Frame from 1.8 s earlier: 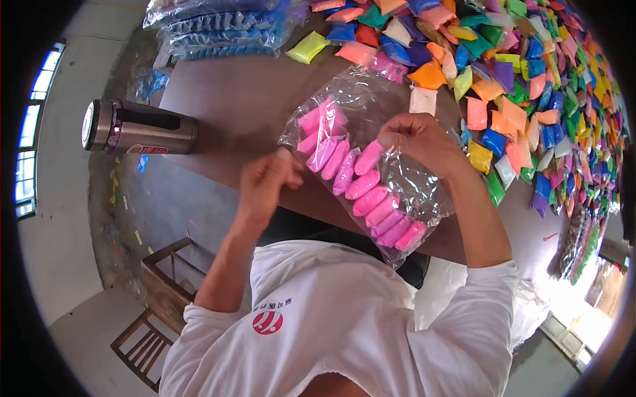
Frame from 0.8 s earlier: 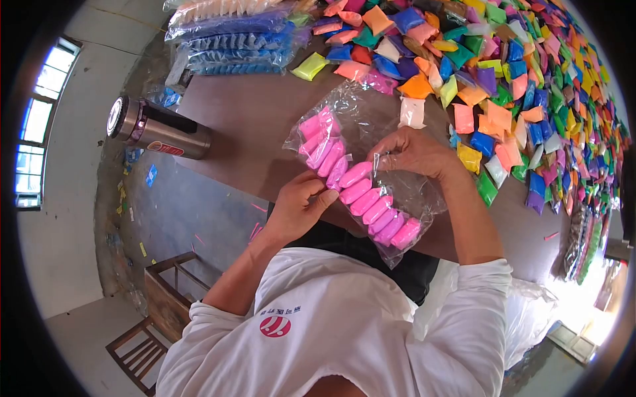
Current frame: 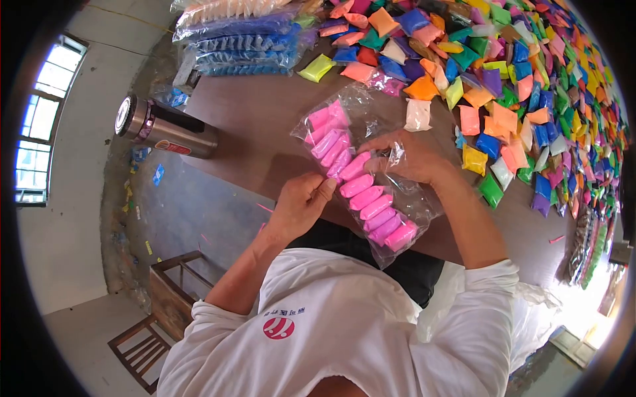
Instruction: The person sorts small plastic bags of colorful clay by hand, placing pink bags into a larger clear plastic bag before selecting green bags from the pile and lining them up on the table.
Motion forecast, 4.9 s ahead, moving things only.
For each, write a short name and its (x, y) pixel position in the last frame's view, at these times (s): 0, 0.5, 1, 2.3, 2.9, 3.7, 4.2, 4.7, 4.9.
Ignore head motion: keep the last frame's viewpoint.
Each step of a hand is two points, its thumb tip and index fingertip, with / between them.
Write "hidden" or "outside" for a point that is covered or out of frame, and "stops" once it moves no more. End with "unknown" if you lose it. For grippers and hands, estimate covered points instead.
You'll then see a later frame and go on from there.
clear plastic bag of pink clay packets: (363, 177) (359, 178) (358, 180) (371, 184) (377, 175) (391, 167) stops
pink clay packet: (355, 167) (350, 177) (347, 183) (356, 181) (368, 175) (384, 174) stops
left hand: (334, 182)/(321, 194) (332, 178)/(326, 191) (330, 180)/(323, 194) (331, 180)/(321, 196) (328, 174)/(323, 190) (288, 126)/(296, 144) (292, 131)/(298, 149) stops
right hand: (369, 174)/(364, 155) (363, 179)/(359, 165) (365, 180)/(359, 169) (408, 225)/(425, 229) (442, 199)/(444, 197) (439, 172)/(450, 150) (421, 182)/(437, 178) (453, 178)/(459, 165) (454, 162)/(462, 146)

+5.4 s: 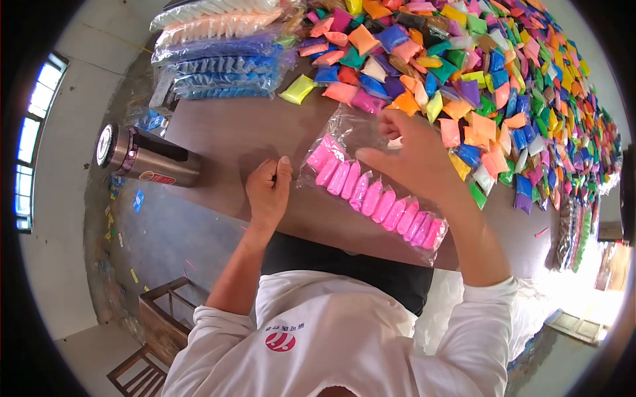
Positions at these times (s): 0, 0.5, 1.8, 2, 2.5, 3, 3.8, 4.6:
pink clay packet: (372, 198) (371, 198) (371, 202) (372, 202) hidden hidden (383, 205) (380, 207)
left hand: (286, 159)/(283, 177) (296, 163)/(288, 176) (295, 167)/(289, 178) (296, 165)/(290, 177) (296, 164)/(288, 179) (288, 166)/(286, 180) (353, 181)/(346, 182) (355, 180)/(347, 184)
right hand: (365, 154)/(383, 124) (319, 156)/(338, 143) (323, 158)/(328, 147) (379, 144)/(384, 134) (339, 199)/(343, 167) (351, 190)/(360, 169) (395, 217)/(415, 196) (436, 214)/(441, 201)

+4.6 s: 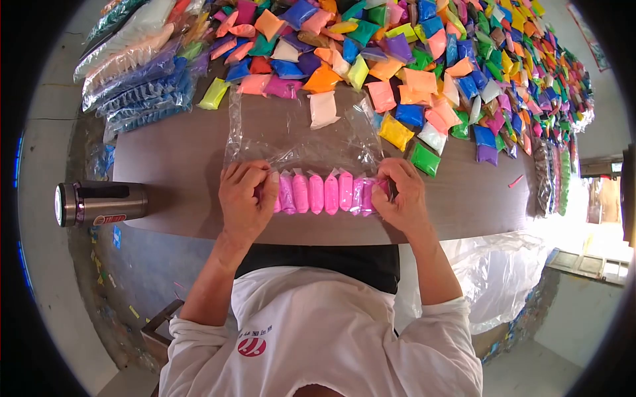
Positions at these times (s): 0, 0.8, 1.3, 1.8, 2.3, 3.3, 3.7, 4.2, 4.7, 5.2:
clear plastic bag of pink clay packets: (314, 181) (304, 180) (311, 176) (314, 179) (318, 180) (311, 182) (309, 189) stops
pink clay packet: (316, 194) (300, 193) (302, 193) (304, 194) (305, 195) (302, 198) (301, 198) (302, 203) hidden hidden
left hand: (275, 175)/(267, 181) (273, 178)/(266, 182) (271, 174)/(267, 179) (278, 172)/(270, 179) (278, 174)/(269, 182) (286, 184)/(267, 191) (280, 181)/(266, 190) (280, 183)/(267, 187) (261, 179)/(261, 180) (233, 172)/(239, 185)
right hand: (378, 189)/(380, 174) (325, 193)/(342, 166) (292, 187)/(292, 171) (342, 185)/(356, 169) (352, 177)/(365, 163) (320, 132)/(326, 125) (316, 193)/(315, 178) (281, 184)/(286, 165) (289, 192)/(255, 166) (284, 204)/(251, 186)

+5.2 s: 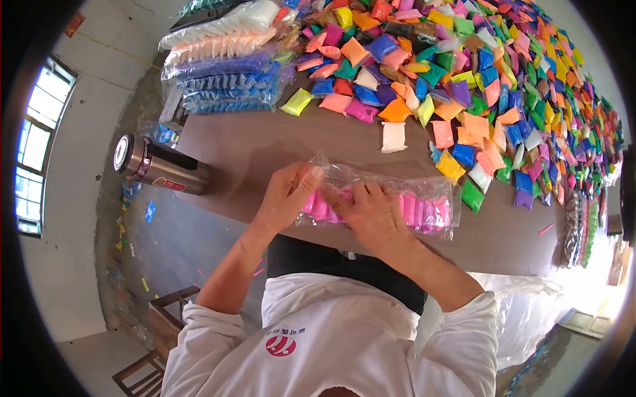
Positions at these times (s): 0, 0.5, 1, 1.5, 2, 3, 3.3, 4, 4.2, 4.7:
clear plastic bag of pink clay packets: (379, 202) (378, 204) (370, 206) (374, 205) (374, 203) (377, 209) (376, 209) (369, 207) (365, 206) (374, 209)
left hand: (318, 171)/(316, 185) (307, 176)/(301, 185) (293, 199)/(288, 212) (293, 198)/(288, 211) (295, 200)/(291, 209) (305, 204)/(300, 210) stops
right hand: (351, 210)/(327, 187) (351, 212)/(333, 189) (354, 216)/(348, 196) (392, 223)/(399, 212) (463, 195)/(455, 205) (448, 213)/(455, 200) (469, 209)/(475, 196) (323, 186)/(327, 181) (358, 180)/(363, 174) (381, 233)/(394, 215)

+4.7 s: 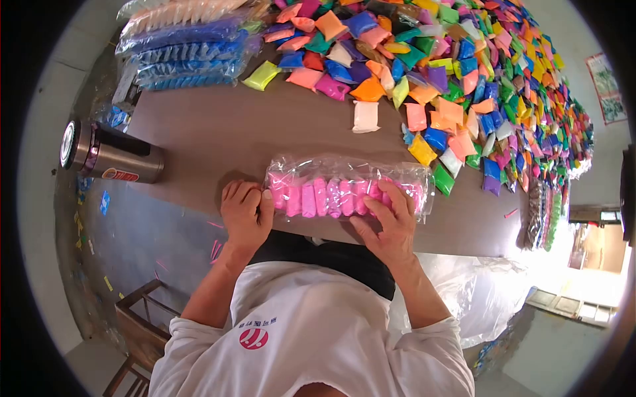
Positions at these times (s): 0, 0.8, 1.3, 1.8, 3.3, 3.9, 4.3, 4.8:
clear plastic bag of pink clay packets: (348, 194) (352, 211) (360, 189) (366, 182) (385, 193) (388, 205) (493, 210) (552, 233)
left hand: (268, 192)/(262, 198) (244, 183)/(254, 199) (255, 186)/(257, 197) (264, 185)/(261, 194) (265, 189)/(261, 194) (267, 189)/(262, 193) (266, 184)/(260, 190) (341, 176)/(331, 184)
right hand: (355, 219)/(369, 200) (369, 224)/(363, 211) (372, 168)/(371, 168) (359, 190)/(367, 156) (367, 211)/(375, 169) (370, 219)/(379, 180) (486, 232)/(505, 199) (557, 232)/(555, 223)

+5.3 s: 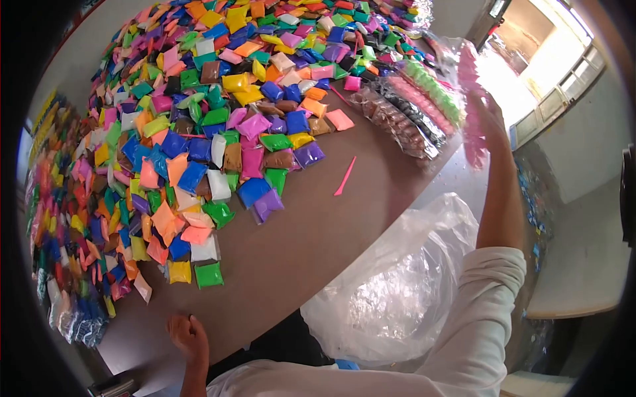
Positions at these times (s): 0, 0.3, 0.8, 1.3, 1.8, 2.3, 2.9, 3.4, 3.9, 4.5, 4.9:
clear plastic bag of pink clay packets: (471, 102) (446, 85) (421, 99) stops
green clay packet: (209, 275) (209, 275) (209, 275) (209, 275) (209, 275) (209, 275) (192, 316) (152, 329) (165, 336) (159, 338) (161, 340)
left hand: (191, 321)/(191, 331) (191, 320)/(191, 330) (191, 319)/(191, 328) (194, 322)/(191, 331) (188, 328)/(188, 332) (185, 333)/(187, 337) (187, 334)/(188, 336) (186, 337)/(187, 332) (190, 341)/(191, 335) (184, 341)/(188, 333) (190, 341)/(193, 336)
right hand: (471, 91)/(474, 89) (443, 77)/(456, 65) (438, 76)/(448, 69) (349, 181)/(347, 190) (287, 226)/(293, 225) (210, 291)/(205, 283) (206, 314)/(211, 293) (169, 321)/(171, 305) (184, 324)/(180, 314) (184, 333)/(184, 327) (182, 328)/(181, 321)

